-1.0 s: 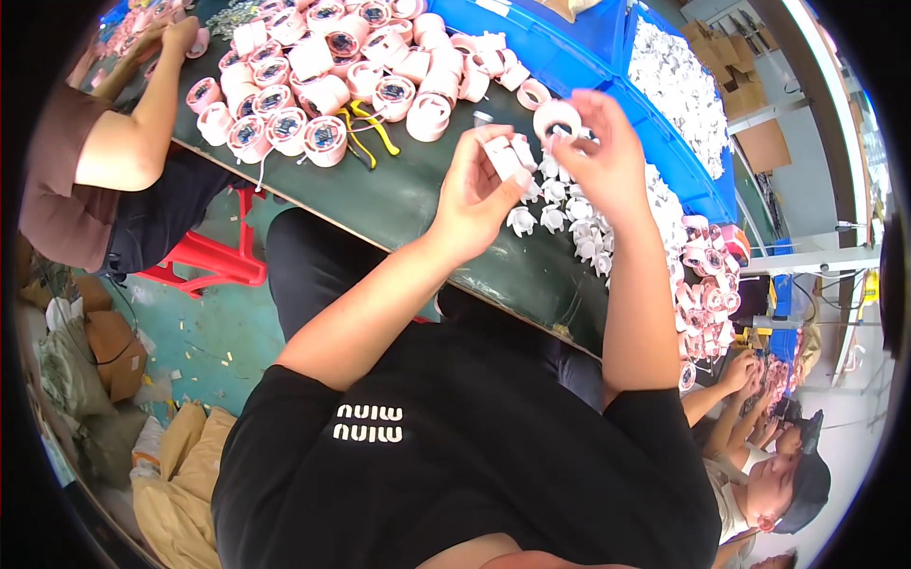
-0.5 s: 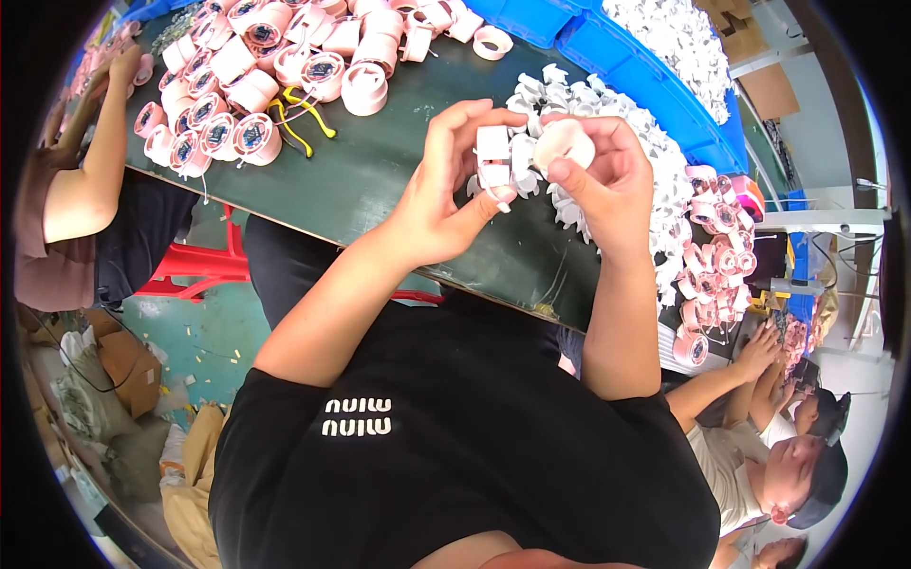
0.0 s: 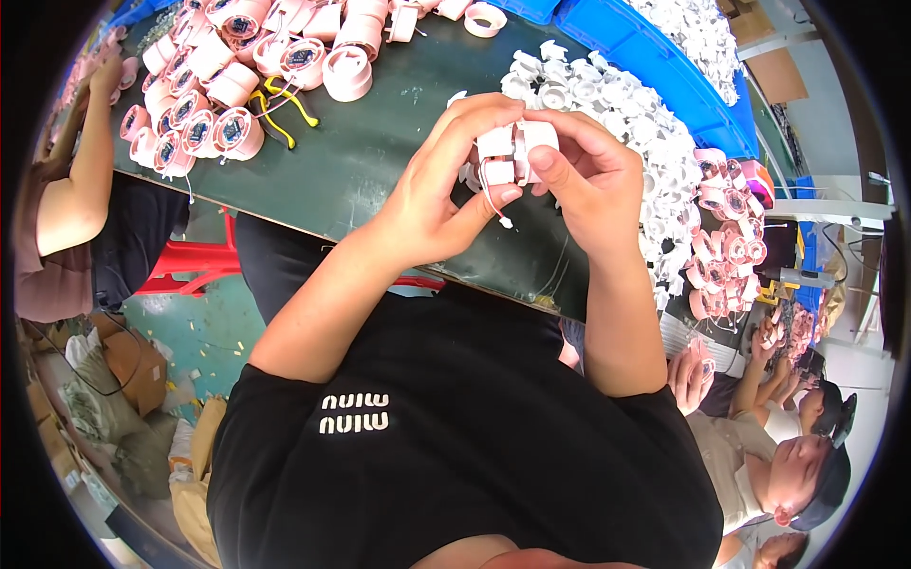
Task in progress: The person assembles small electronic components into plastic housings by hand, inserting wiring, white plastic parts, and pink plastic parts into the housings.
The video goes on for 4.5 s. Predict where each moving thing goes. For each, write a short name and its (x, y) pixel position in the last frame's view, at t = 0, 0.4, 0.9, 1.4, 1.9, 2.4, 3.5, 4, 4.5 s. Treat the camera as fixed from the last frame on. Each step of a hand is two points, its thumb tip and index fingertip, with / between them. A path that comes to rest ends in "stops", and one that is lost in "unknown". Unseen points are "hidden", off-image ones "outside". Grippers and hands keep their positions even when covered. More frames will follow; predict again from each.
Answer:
pink housing with wire: (497, 155) (499, 159) (495, 159) (549, 206) (515, 212) hidden hidden hidden hidden
pink plastic ring cover: (538, 151) (536, 151) (530, 153) (570, 207) (535, 216) hidden hidden hidden hidden
pink housing with wire: hidden hidden hidden hidden hidden hidden (494, 171) (510, 157) (523, 162)
white plastic fan impeller: hidden hidden hidden hidden hidden hidden hidden (634, 150) (556, 153)
left hand: (517, 190)/(522, 117) (518, 192)/(523, 117) (514, 193)/(519, 119) (554, 247)/(570, 165) (522, 239)/(532, 167) (188, 42)/(181, 18) (474, 125)/(516, 148) (491, 148)/(513, 108) (536, 198)/(528, 125)
right hand: (526, 156)/(527, 118) (523, 155)/(527, 118) (511, 155)/(519, 126) (629, 116)/(518, 88) (574, 124)/(491, 111) (718, 277)/(733, 280) (606, 151)/(603, 117) (629, 161)/(631, 139) (570, 169)/(546, 124)

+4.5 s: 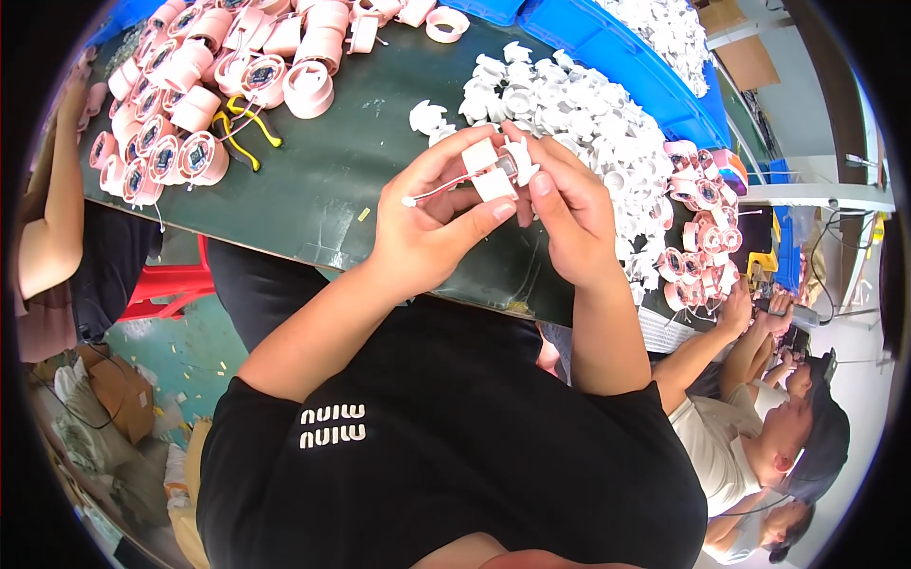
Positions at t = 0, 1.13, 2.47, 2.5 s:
pink housing with wire: (488, 171) (444, 166) (473, 174) (478, 176)
white plastic fan impeller: (521, 159) (471, 157) hidden hidden
pink plastic ring cover: (447, 24) (447, 24) (512, 170) (515, 172)
left hand: (504, 206)/(492, 132) (477, 186)/(453, 124) (496, 201)/(477, 128) (500, 205)/(481, 130)
right hand: (536, 175)/(510, 131) (488, 184)/(468, 129) (509, 203)/(492, 126) (513, 204)/(495, 129)

